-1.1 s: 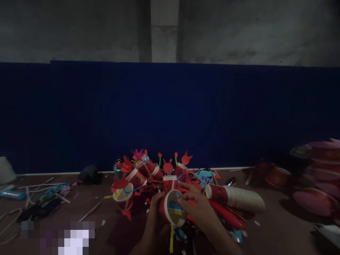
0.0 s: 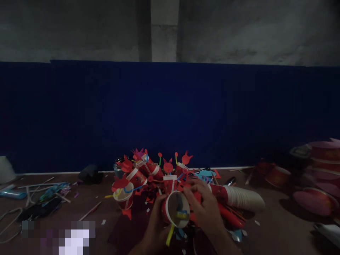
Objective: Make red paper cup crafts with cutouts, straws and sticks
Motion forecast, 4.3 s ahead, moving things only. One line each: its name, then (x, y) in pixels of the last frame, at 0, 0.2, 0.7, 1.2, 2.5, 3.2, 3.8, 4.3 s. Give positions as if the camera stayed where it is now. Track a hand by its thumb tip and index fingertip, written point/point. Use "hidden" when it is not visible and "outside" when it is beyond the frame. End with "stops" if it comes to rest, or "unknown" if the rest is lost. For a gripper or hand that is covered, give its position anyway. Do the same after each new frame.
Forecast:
red paper cup with white inside: (175, 209) (177, 208) (172, 206) (175, 208) (180, 216) (180, 207) (179, 213) (176, 207)
joined yellow and blue bendy straws: (176, 222) (173, 219) (166, 209) (169, 209) (173, 214) (173, 209) (170, 206) (172, 201)
left hand: (177, 223)/(170, 197) (182, 225)/(174, 198) (176, 225)/(170, 197) (178, 232)/(174, 195) (189, 242)/(184, 199) (177, 225)/(175, 197) (165, 204)/(170, 199) (181, 225)/(176, 197)
right hand: (185, 188)/(185, 195) (182, 189)/(181, 198) (187, 185)/(186, 190) (182, 212)/(177, 206) (183, 216)/(179, 221) (181, 209)/(179, 211) (181, 207)/(175, 205) (182, 204)/(175, 194)

